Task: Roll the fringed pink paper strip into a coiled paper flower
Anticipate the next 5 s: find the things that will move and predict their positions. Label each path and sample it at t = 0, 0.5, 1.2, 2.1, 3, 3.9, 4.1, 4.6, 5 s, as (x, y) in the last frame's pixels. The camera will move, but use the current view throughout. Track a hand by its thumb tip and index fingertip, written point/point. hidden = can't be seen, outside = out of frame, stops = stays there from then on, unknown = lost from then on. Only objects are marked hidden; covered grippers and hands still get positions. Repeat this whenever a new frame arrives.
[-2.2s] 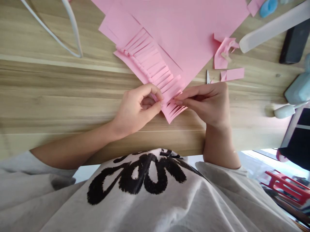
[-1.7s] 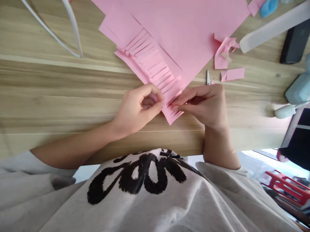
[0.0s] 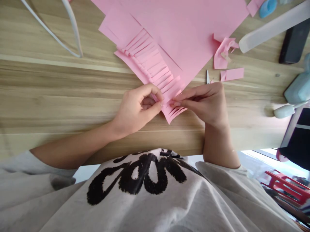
left hand: (165, 105)/(162, 104) (163, 106)/(163, 105) (164, 106)/(163, 106) (164, 106)/(162, 105) (165, 109)/(165, 109) stops
right hand: (174, 104)/(176, 99) (171, 107)/(177, 104) (170, 109)/(179, 105) (176, 102)/(179, 97) (168, 110)/(177, 108) (170, 108)/(173, 107) (170, 108)/(173, 107) (169, 109)/(171, 108) (170, 108)/(168, 105)

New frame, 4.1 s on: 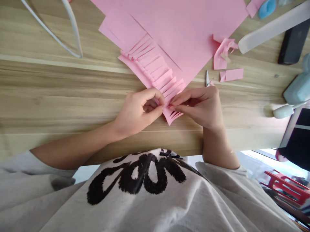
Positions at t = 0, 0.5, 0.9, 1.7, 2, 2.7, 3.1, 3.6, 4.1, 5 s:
left hand: (164, 109)/(165, 108) (164, 109)/(166, 109) (163, 108)/(164, 107) (163, 108)/(164, 107) (163, 109)/(164, 107) (164, 109)/(163, 108) (164, 111)/(164, 108) (165, 111)/(163, 107) (166, 112)/(163, 105) (165, 106)/(160, 100)
right hand: (170, 108)/(173, 107) (169, 110)/(171, 108) (170, 108)/(168, 106) (169, 109)/(167, 110) (166, 110)/(167, 110) (163, 112)/(167, 111) (160, 113)/(167, 115) (160, 114)/(171, 116) (162, 116)/(174, 115) (171, 98)/(172, 95)

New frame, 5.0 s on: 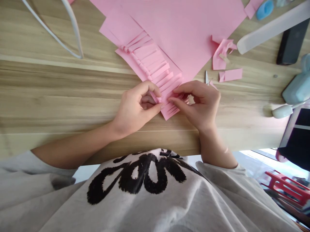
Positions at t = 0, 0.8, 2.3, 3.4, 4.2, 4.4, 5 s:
right hand: (170, 98)/(172, 95) (167, 106)/(170, 106) (174, 95)/(178, 94) (171, 97)/(175, 98) (166, 108)/(171, 106) stops

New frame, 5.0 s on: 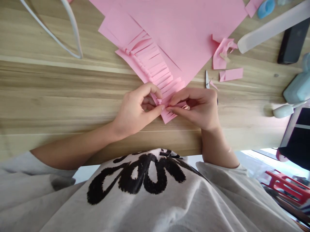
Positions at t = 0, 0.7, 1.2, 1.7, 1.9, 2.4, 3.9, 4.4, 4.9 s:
right hand: (168, 108)/(171, 108) (170, 105)/(174, 103) (167, 107)/(172, 105) (167, 107)/(171, 103) (166, 108)/(171, 104) (168, 106)/(172, 102) (167, 106)/(169, 105) stops

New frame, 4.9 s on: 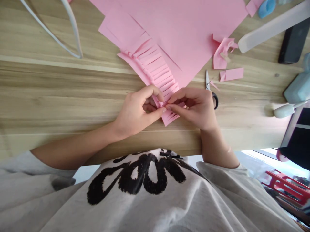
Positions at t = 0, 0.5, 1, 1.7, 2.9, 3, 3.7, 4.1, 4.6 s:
right hand: (167, 107)/(168, 107) (166, 107)/(167, 107) (166, 107)/(167, 108) (165, 108)/(166, 108) (166, 112)/(166, 110) (166, 111)/(166, 110) (169, 107)/(170, 108) (169, 109)/(170, 108) (168, 107)/(176, 103)

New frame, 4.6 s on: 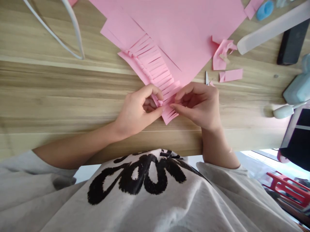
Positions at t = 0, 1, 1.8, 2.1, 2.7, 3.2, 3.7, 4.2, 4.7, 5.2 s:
right hand: (169, 107)/(177, 103) (168, 109)/(167, 109) (166, 112)/(166, 110) (165, 112)/(169, 112) (165, 113)/(166, 110) stops

